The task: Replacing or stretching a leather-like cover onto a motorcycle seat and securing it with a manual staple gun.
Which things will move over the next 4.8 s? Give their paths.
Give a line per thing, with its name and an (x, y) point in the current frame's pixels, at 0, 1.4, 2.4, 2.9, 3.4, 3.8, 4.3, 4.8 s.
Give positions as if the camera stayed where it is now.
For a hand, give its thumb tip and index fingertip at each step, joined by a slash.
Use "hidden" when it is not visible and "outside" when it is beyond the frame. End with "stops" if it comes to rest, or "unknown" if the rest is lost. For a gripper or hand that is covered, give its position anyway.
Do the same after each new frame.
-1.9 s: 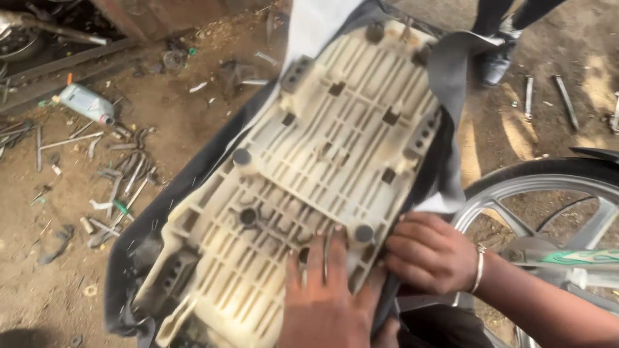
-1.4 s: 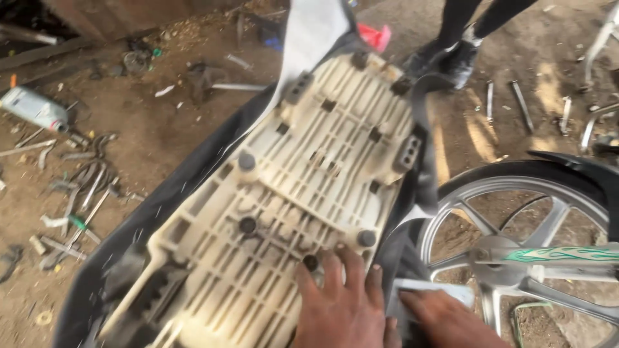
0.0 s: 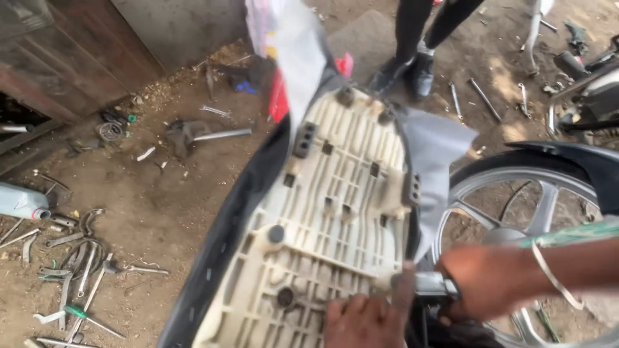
motorcycle seat with black leather-like cover: (314, 246) (294, 253) (251, 280) (257, 269) (246, 300) (242, 315) (248, 295) (250, 303)
metal staple gun: (431, 284) (413, 294) (437, 324) (440, 316) (444, 320) outside (437, 311) (454, 313)
left hand: (416, 334)/(402, 266) (386, 291)/(373, 252) (426, 320)/(356, 264) (398, 315)/(356, 248) (430, 339)/(368, 258) outside/(363, 273) outside/(383, 324) outside/(390, 321)
right hand: (444, 320)/(444, 292) (427, 316)/(406, 283) (445, 343)/(445, 329) (438, 337)/(430, 321) outside/(479, 317) outside/(461, 318) outside/(457, 327) outside/(441, 341)

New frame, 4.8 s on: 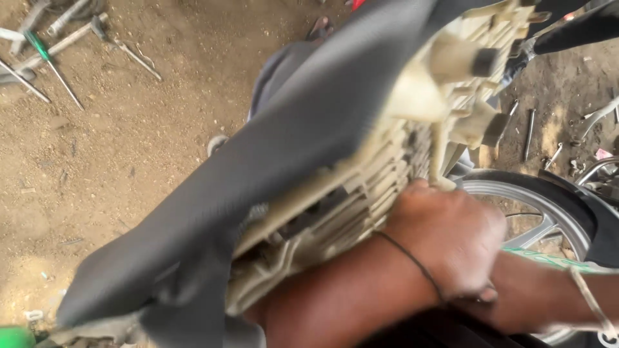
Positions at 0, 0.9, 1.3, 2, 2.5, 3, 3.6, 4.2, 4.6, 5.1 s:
motorcycle seat with black leather-like cover: (319, 174) (387, 176) (359, 167) (424, 156) (448, 174) (507, 117) (402, 95) (389, 95) (411, 97) (477, 108)
metal staple gun: (469, 288) (458, 300) (448, 288) hidden hidden (475, 276) stops
left hand: (499, 307)/(472, 260) (468, 322)/(467, 280) (290, 300)/(276, 260) (438, 258)/(442, 247) (492, 257)/(485, 238) outside outside outside (603, 23)/outside outside/(526, 18)
right hand: (456, 309)/(448, 303) (477, 330)/(467, 287) (454, 308)/(450, 265) (460, 268)/(488, 244) (529, 279)/(562, 280) outside (613, 38)/(606, 12) outside (615, 20)/(590, 24) outside

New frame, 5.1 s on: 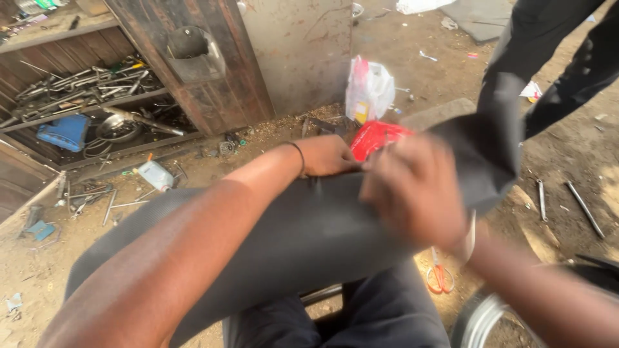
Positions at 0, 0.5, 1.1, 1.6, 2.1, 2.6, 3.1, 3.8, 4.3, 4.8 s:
motorcycle seat with black leather-like cover: (290, 242) (301, 241) (325, 256) (343, 250) (336, 260) (286, 238) (266, 221) (283, 231) (277, 231) (277, 228)
left hand: (372, 171)/(342, 175) (375, 160)/(357, 182) (469, 189)/(431, 180) (466, 196)/(436, 201) (468, 195)/(440, 197) (357, 290)/(340, 240) (396, 269)/(410, 247) (361, 191)/(326, 156) (370, 179)/(347, 147) (354, 164)/(344, 148)
right hand: (364, 200)/(368, 171) (327, 284)/(329, 189) (330, 300)/(330, 218) (345, 303)/(337, 214) (351, 295)/(346, 206) (330, 188)/(328, 173) (314, 151)/(325, 157) (329, 134)/(318, 148) (331, 147)/(328, 127) (342, 248)/(346, 145)

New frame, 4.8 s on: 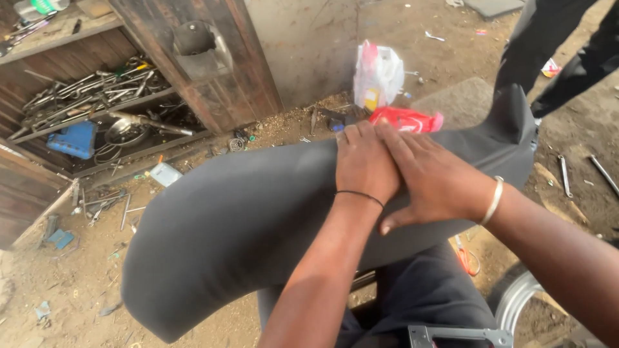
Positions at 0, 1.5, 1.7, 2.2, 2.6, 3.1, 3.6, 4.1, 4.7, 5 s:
motorcycle seat with black leather-like cover: (314, 213) (371, 263) (360, 265) (343, 258) (345, 262) (330, 268) (315, 272) (310, 276) (326, 280) (326, 276)
metal staple gun: (459, 337) hidden hidden hidden hidden (469, 341) (494, 322) (472, 315) (480, 309) outside
left hand: (388, 145)/(376, 130) (443, 335)/(409, 293) outside/(407, 329) (441, 302)/(422, 224) (436, 312)/(408, 226) (434, 313)/(417, 238) (429, 294)/(421, 240) (451, 291)/(415, 254) (457, 282)/(413, 262) (438, 255)/(411, 255)
right hand: (384, 229)/(384, 125) (450, 347)/(455, 319) (455, 346)/(454, 329) (456, 318)/(445, 294) (461, 331)/(446, 302) outside outside/(517, 338) (465, 334)/(482, 327) outside/(500, 339) outside

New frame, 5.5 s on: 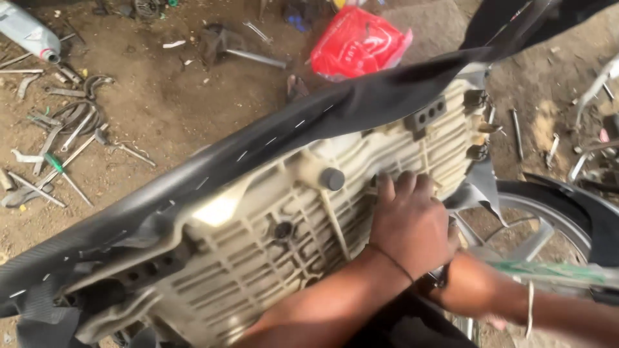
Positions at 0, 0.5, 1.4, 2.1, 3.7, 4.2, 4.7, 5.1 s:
motorcycle seat with black leather-like cover: (285, 208) (301, 205) (296, 198) (292, 198) (356, 207) (335, 199) (354, 197) (330, 138)
metal staple gun: (435, 277) (469, 307) (425, 288) (416, 289) (523, 318) (511, 297) stops
left hand: (463, 230)/(428, 213) (479, 231)/(423, 219) (455, 239)/(427, 216) (456, 225)/(421, 202) (426, 284)/(411, 221) unknown
right hand: (424, 285)/(416, 273) (463, 334)/(453, 309) (400, 290)/(397, 282) (417, 314)/(425, 301) (476, 333)/(455, 297) (522, 227)/(537, 186) (535, 149)/(521, 144) (546, 84)/(533, 74)

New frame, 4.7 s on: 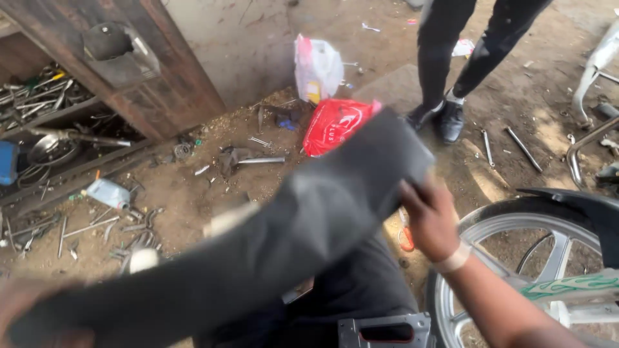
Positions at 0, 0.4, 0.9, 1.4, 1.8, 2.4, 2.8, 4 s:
motorcycle seat with black leather-like cover: (242, 266) (219, 228) (203, 229) (180, 233) (189, 241) (191, 243) (317, 269) (325, 227)
left hand: (98, 318)/(84, 255) (300, 192)/(276, 155) (334, 134)/(322, 128) (370, 160)/(366, 143) (359, 144)/(355, 140) (375, 155)/(341, 135) (381, 194)/(365, 176) (396, 272)/(394, 263)
right hand: (405, 189)/(398, 186) (384, 143)/(377, 137) (372, 146)/(386, 143) (378, 154)/(380, 131) (384, 151)/(377, 138) (379, 146)/(368, 143) (397, 237)/(398, 238) (424, 261)/(405, 251)

